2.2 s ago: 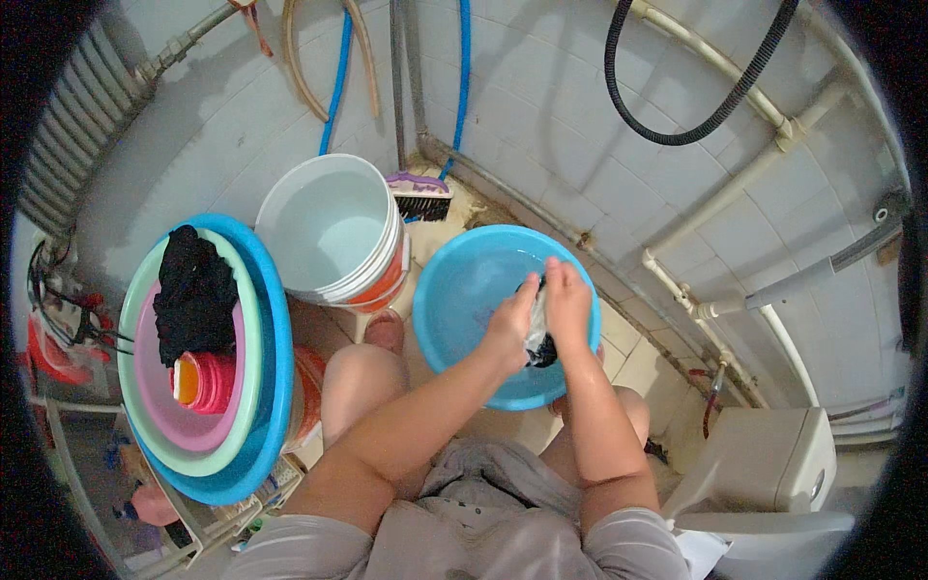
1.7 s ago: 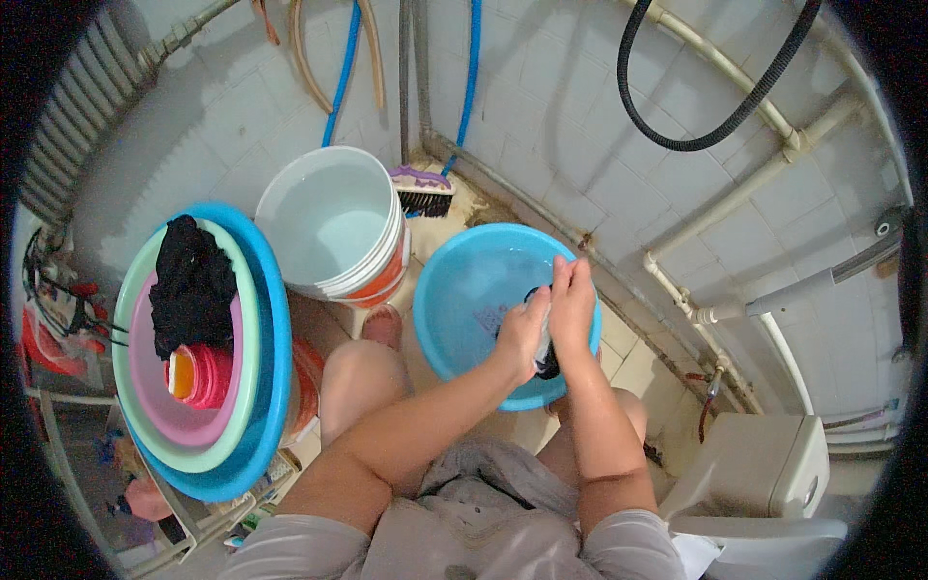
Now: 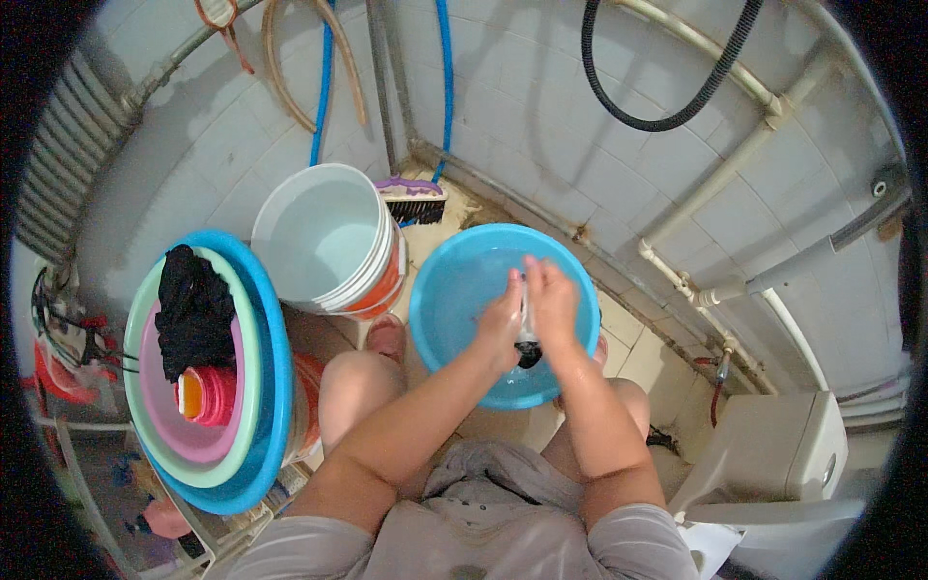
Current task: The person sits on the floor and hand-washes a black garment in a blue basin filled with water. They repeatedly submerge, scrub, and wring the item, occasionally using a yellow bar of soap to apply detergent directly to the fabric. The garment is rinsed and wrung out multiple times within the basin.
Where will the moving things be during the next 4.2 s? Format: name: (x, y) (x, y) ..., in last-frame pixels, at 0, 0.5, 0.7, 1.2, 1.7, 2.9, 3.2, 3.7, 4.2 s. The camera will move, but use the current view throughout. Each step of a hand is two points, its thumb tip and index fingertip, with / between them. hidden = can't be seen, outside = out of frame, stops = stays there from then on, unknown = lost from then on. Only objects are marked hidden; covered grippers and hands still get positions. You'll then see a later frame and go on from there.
small black garment with white lining: (526, 333) (509, 285) (531, 296) (541, 317) (542, 300) (541, 309) (528, 319) (530, 310) (520, 311)
left hand: (514, 276)/(541, 293) (496, 265)/(518, 278) (510, 274)/(534, 281) (540, 279)/(533, 284) (503, 279)/(523, 291) (506, 267)/(527, 285) (513, 265)/(532, 283) (501, 257)/(522, 273) (508, 257)/(525, 273)
right hand: (525, 269)/(526, 285) (497, 302)/(505, 305) (505, 297)/(508, 286) (587, 244)/(578, 265) (503, 284)/(513, 280) (497, 294)/(506, 293) (535, 268)/(530, 269) (559, 271)/(555, 268) (518, 270)/(522, 274)

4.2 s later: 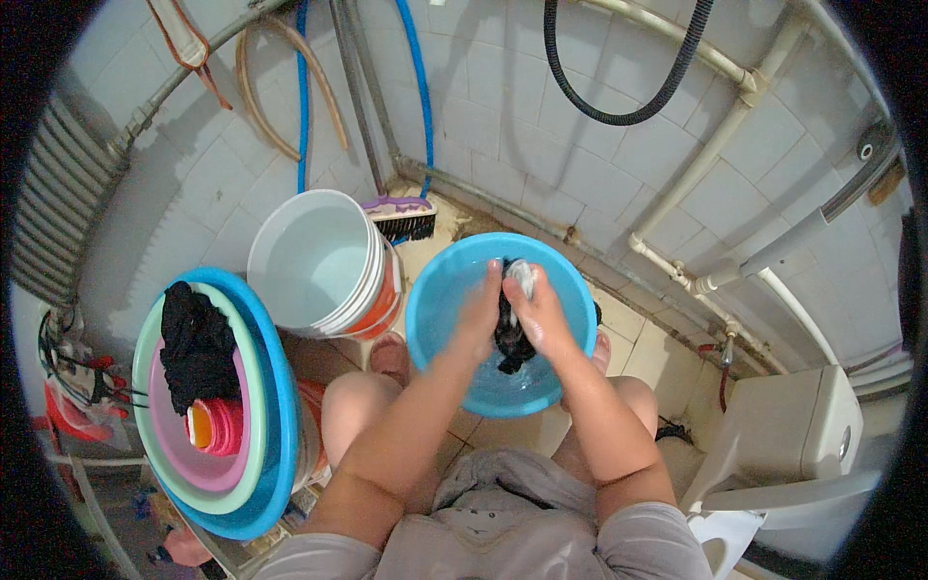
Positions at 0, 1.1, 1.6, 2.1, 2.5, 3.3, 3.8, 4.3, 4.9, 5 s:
small black garment with white lining: (512, 319) (485, 305) (516, 319) (517, 313) (528, 328) (491, 294) (491, 314) (477, 294) (535, 332) (527, 335)
left hand: (495, 267)/(515, 281) (480, 278)/(497, 286) (500, 288)/(518, 291) (482, 281)/(497, 284) (515, 281)/(527, 274) (430, 229)/(452, 235) (495, 262)/(507, 271) (451, 248)/(476, 258) (539, 294)/(542, 302) (539, 308)/(530, 304)
right hand: (505, 279)/(511, 282) (469, 337)/(482, 330) (518, 274)/(523, 277) (489, 329)/(481, 321) (549, 255)/(546, 258) (541, 294)/(541, 269) (511, 299)/(511, 281) (493, 320)/(486, 303) (529, 270)/(535, 278) (531, 280)/(536, 279)

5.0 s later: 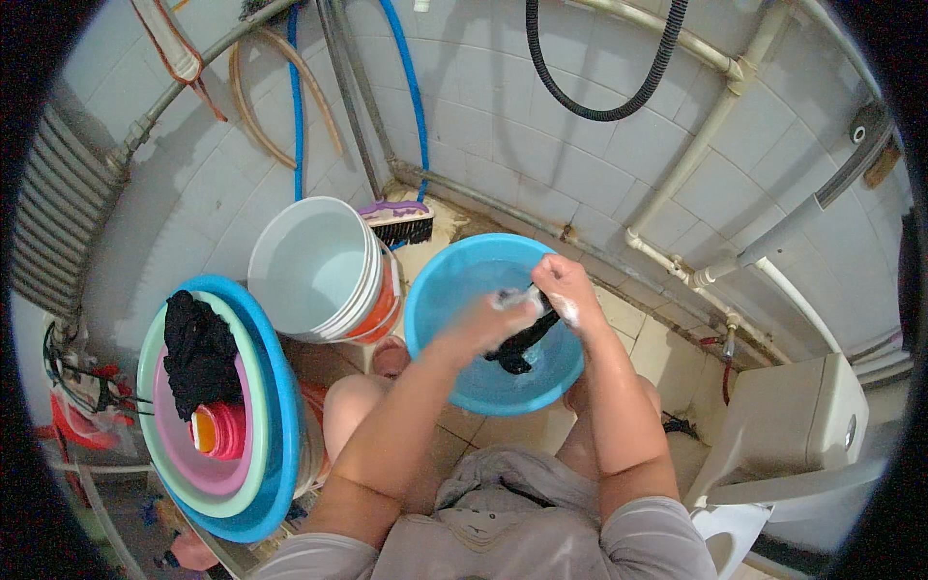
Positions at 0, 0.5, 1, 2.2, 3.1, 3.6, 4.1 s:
small black garment with white lining: (523, 333) (493, 296) (525, 297) (495, 301) (507, 297) (480, 294) (499, 311)
left hand: (534, 306)/(526, 302) (450, 249)/(462, 254) (483, 272)/(500, 281) (481, 283)/(502, 286) (480, 283)/(482, 250) (467, 270)/(478, 240) (494, 283)/(510, 262)
right hand: (525, 279)/(531, 278) (519, 288)/(512, 282) (481, 302)/(491, 296) (484, 304)/(494, 295) (565, 255)/(566, 246) (526, 293)/(530, 248) (521, 283)/(520, 265)

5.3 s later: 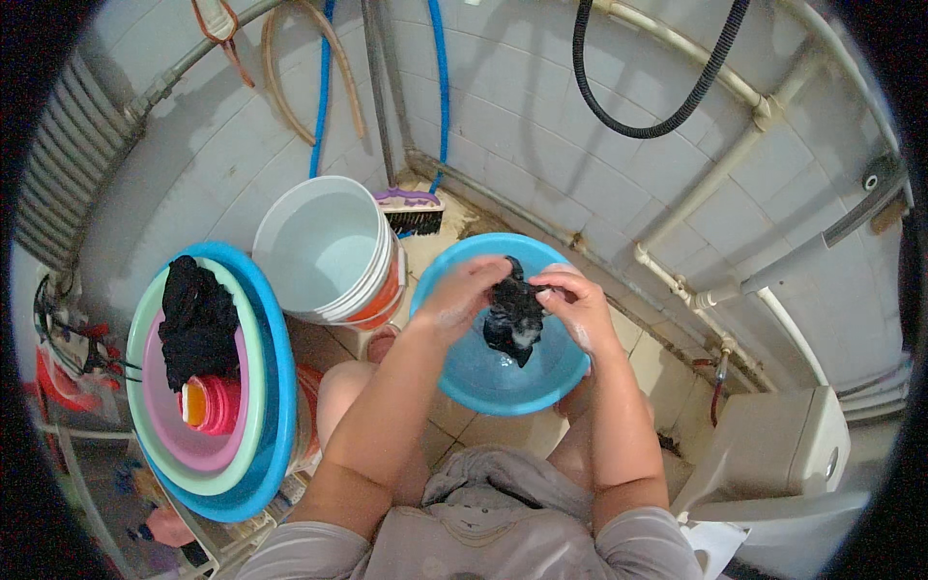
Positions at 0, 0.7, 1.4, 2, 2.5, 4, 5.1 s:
small black garment with white lining: (513, 312) (516, 294) (502, 308) (527, 338) (493, 292) (507, 310) (515, 315)
left hand: (504, 263)/(512, 267) (500, 258)/(499, 253) (481, 250)/(487, 254) (524, 269)/(545, 282) (472, 225)/(491, 236) (494, 272)/(498, 290) (502, 275)/(506, 293)
right hand: (539, 298)/(533, 281) (569, 268)/(569, 243) (521, 287)/(516, 288) (528, 266)/(530, 274) (484, 349)/(484, 326) (515, 288)/(523, 290) (515, 280)/(518, 280)

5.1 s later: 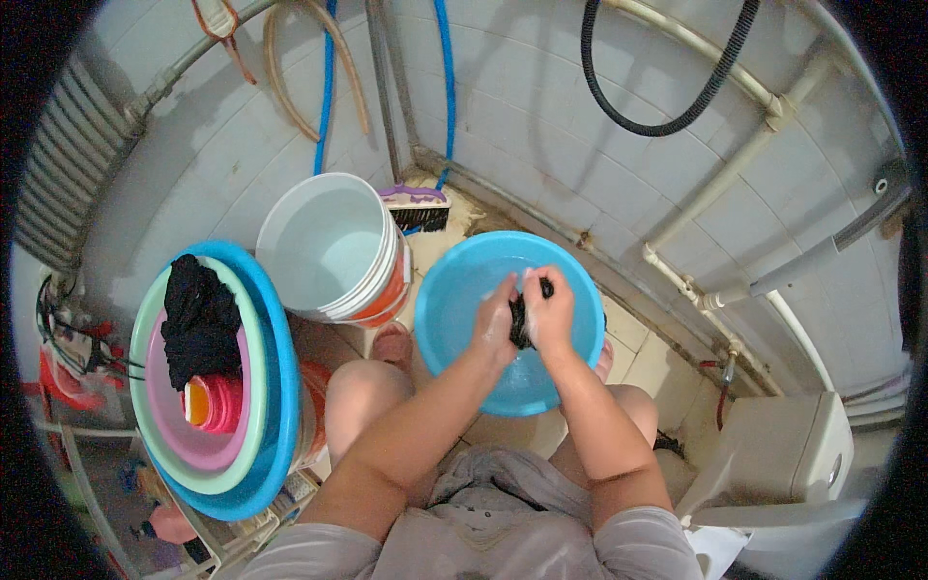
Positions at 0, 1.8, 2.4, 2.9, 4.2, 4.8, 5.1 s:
small black garment with white lining: (521, 315) (518, 316) (518, 297) (530, 321) (493, 304) (508, 307) (518, 329)
left hand: (507, 274)/(511, 291) (509, 272)/(523, 283) (488, 259)/(499, 267) (514, 279)/(529, 285) (499, 283)/(519, 293) (504, 267)/(513, 277) (507, 281)/(518, 295)
right hand: (520, 279)/(523, 278) (504, 298)/(513, 304) (539, 273)/(537, 272) (523, 282)/(528, 299) (501, 294)/(512, 313) (507, 311)/(511, 314) (510, 307)/(514, 322)

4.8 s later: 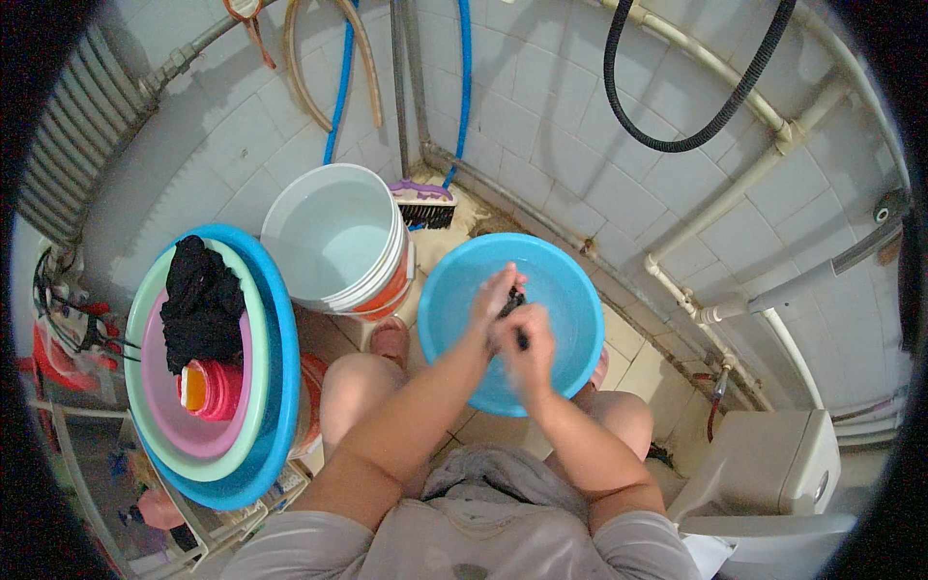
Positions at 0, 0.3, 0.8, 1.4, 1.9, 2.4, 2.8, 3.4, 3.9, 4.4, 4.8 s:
small black garment with white lining: (515, 309) (523, 331) (510, 322) (523, 312) (522, 305) (532, 317) (511, 314) (495, 317) (514, 340) (508, 329) (495, 321)
left hand: (513, 270)/(521, 281) (516, 283)/(525, 298) (493, 291)/(478, 280) (520, 306)/(510, 290) (528, 253)/(540, 273) (529, 262)/(527, 277) (490, 324)/(492, 300) (494, 278)/(509, 295) (521, 295)/(528, 302) (482, 343)/(485, 319) (500, 283)/(508, 295)
right hand: (515, 313)/(518, 316) (518, 310)/(521, 325) (531, 307)/(545, 294) (522, 332)/(531, 300) (517, 328)/(535, 275) (536, 301)/(530, 287) (526, 344)/(537, 299) (497, 334)/(494, 324) (526, 293)/(527, 313) (527, 346)/(527, 324) (476, 338)/(483, 318)

